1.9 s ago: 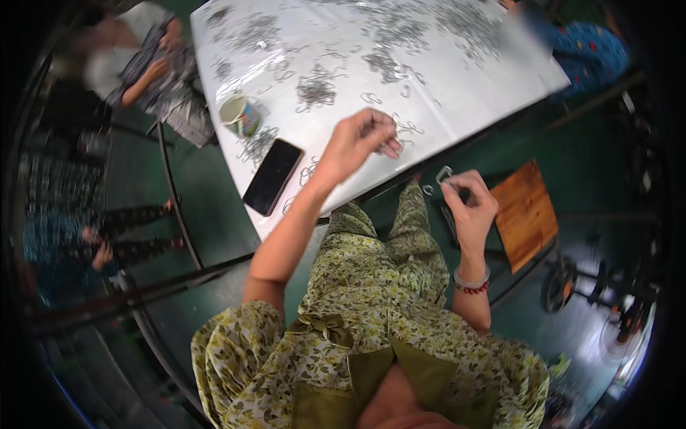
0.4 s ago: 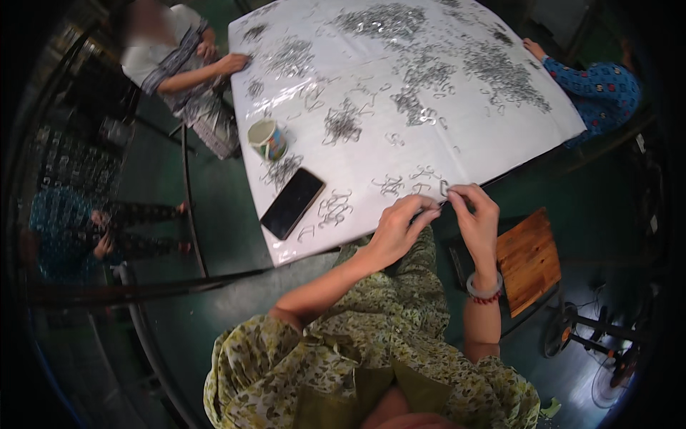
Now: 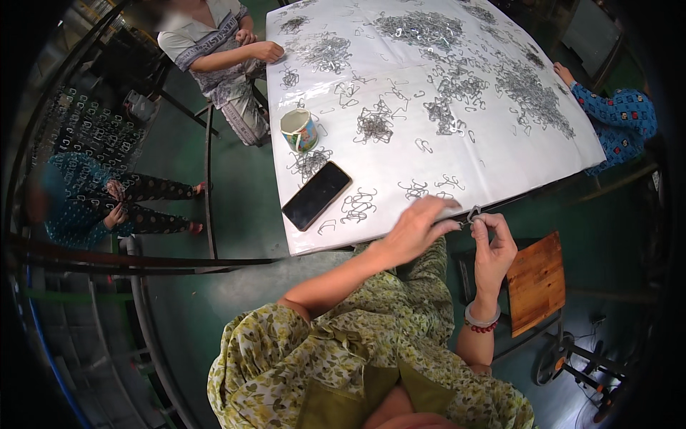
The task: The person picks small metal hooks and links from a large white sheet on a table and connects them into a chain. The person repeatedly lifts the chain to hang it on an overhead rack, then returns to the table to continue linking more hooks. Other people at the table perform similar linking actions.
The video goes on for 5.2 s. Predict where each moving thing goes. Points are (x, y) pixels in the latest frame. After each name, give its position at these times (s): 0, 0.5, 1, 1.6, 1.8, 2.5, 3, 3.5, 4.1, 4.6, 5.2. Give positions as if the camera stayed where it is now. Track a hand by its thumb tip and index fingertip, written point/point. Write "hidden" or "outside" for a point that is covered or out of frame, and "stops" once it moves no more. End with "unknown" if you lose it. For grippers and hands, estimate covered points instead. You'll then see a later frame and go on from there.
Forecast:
chain of metal hooks: (467, 219) (459, 225) (475, 217) (460, 226) (453, 228) (465, 217) (453, 219) (449, 194) (462, 201) (465, 213) (468, 229)
left hand: (449, 213)/(449, 202) (353, 142)/(353, 139) (467, 219)/(467, 212) (452, 225)/(451, 222) (445, 228)/(444, 226) (457, 230)/(455, 220) (399, 171)/(393, 163) (344, 134)/(339, 130) (352, 92)/(349, 92) (438, 198)/(442, 194) (461, 228)/(462, 222)
right hand: (477, 222)/(477, 223) (475, 223)/(475, 225) (472, 226)/(472, 225) (462, 181)/(462, 173) (431, 152)/(433, 148) (475, 211)/(467, 179) (476, 211)/(484, 202) (455, 209)/(456, 201) (460, 213)/(455, 204) (470, 223)/(473, 213) (468, 236)/(472, 229)

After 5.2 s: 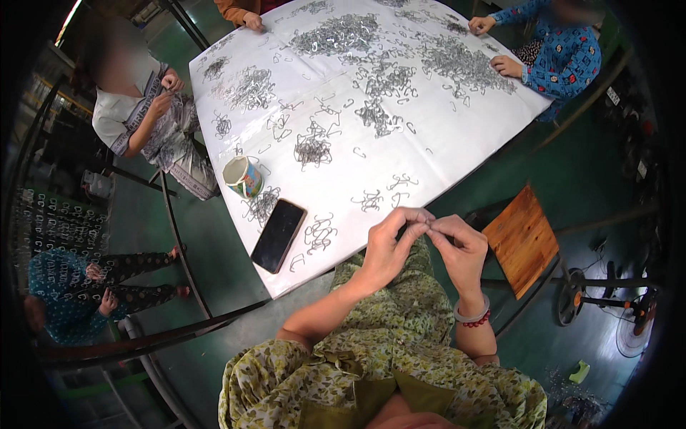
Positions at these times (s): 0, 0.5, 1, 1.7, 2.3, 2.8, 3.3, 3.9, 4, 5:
left hand: (422, 226)/(422, 220) (414, 228)/(413, 222) (415, 229)/(414, 225) (429, 228)/(424, 217) (316, 161)/(313, 160) (354, 162)/(352, 159) (431, 217)/(428, 212) (426, 233)/(424, 227) (426, 231)/(424, 225) (313, 161)/(319, 157)
right hand: (432, 231)/(434, 224) (401, 138)/(399, 131) (410, 136)/(404, 126) (444, 219)/(456, 198) (448, 220)/(461, 206) (448, 223)/(460, 207) (438, 231)/(451, 216) (413, 131)/(413, 130) (414, 133)/(414, 132) (452, 187)/(452, 181)

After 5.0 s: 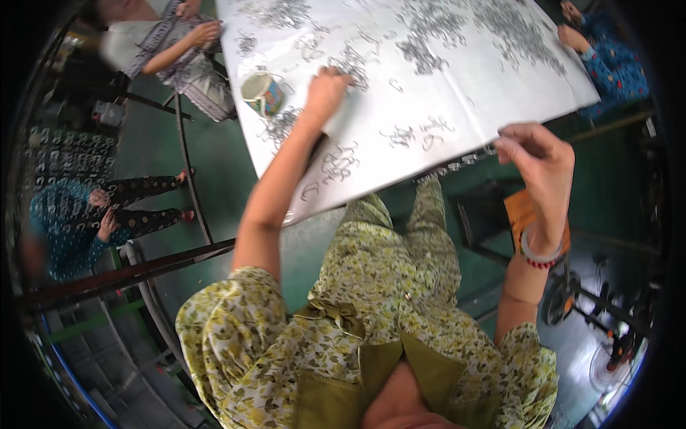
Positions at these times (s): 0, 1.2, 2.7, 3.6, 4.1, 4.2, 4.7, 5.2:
chain of metal hooks: (459, 164) (475, 182) (516, 206) (575, 412) hidden hidden hidden hidden
left hand: (344, 87)/(351, 84) (332, 140)/(332, 136) (531, 154)/(533, 148) (507, 183)/(507, 184) (448, 163)/(453, 160) stops
right hand: (501, 142)/(501, 135) (510, 166)/(513, 155) (543, 178)/(544, 162) unknown

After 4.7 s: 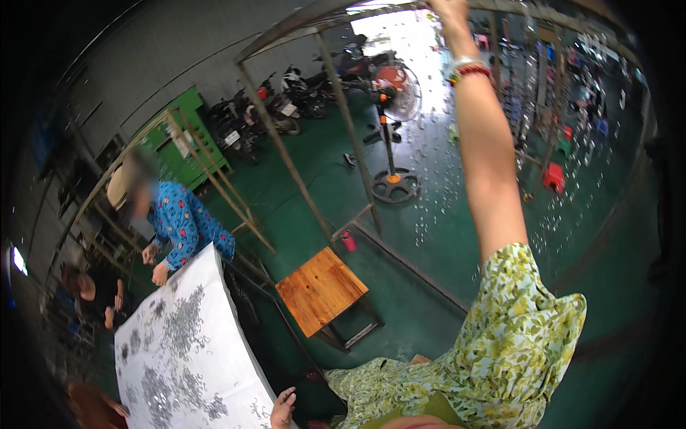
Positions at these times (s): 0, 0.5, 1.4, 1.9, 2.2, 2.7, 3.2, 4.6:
chain of metal hooks: (444, 97) (436, 115) hidden hidden hidden hidden hidden hidden
chain of metal hooks: hidden hidden hidden hidden outside outside outside (252, 412)
left hand: (295, 392)/(292, 387) (295, 395)/(292, 388) outside outside outside outside outside outside
right hand: (409, 2)/outside (386, 32)/(387, 18) (250, 301)/(246, 307) (248, 426)/(242, 423) (247, 423)/(243, 422) (256, 426)/(251, 424) (243, 412)/(237, 415) (255, 411)/(254, 410)

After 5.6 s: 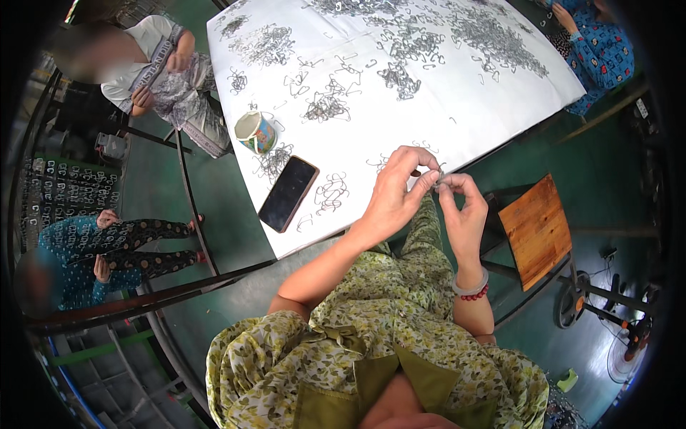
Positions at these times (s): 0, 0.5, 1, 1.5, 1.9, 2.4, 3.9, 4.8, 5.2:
chain of metal hooks: (439, 181) (432, 181) (437, 187) (438, 191) (440, 184) (445, 204) (452, 213) (462, 219) (452, 220)
left hand: (433, 174)/(431, 166) (425, 183)/(423, 177) (431, 194)/(430, 186) (432, 205)/(432, 196) (434, 200)/(431, 194) (433, 215)/(429, 202) (333, 110)/(336, 116) (350, 118)/(349, 115) (363, 140)/(362, 135)
right hand: (440, 188)/(442, 184) (422, 114)/(420, 107) (426, 109)/(426, 100) (409, 127)/(413, 124) (452, 156)/(456, 146) (451, 206)/(470, 185) (467, 218)/(481, 205) stops

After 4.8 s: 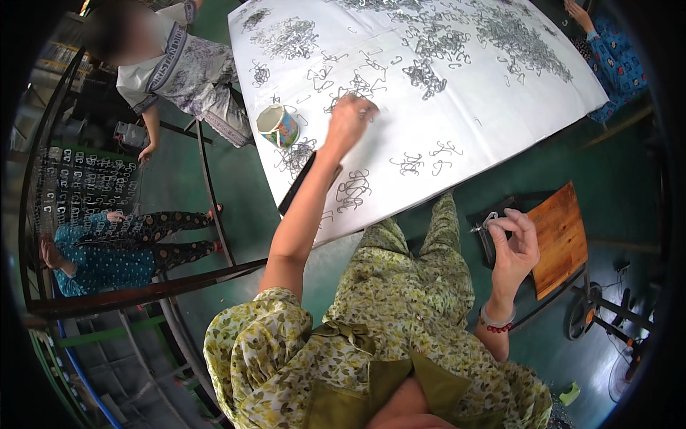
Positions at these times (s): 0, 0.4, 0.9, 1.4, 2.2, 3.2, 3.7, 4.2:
chain of metal hooks: (483, 224) (474, 224) (478, 217) (459, 210) (453, 203) (453, 213) (454, 205) (453, 204)
left hand: (375, 115)/(374, 112) (388, 137)/(386, 132) (351, 113)/(349, 111) (447, 192)/(447, 188) (445, 199)/(444, 195) (443, 216)/(443, 210) (450, 216)/(449, 209) (449, 216)/(450, 207)
right hand: (490, 226)/(504, 213) (488, 226)/(502, 214) (487, 218)/(501, 204) (465, 214)/(477, 203) (459, 125)/(457, 119) (441, 111)/(436, 107) (448, 93)/(448, 96) (446, 96)/(444, 97)

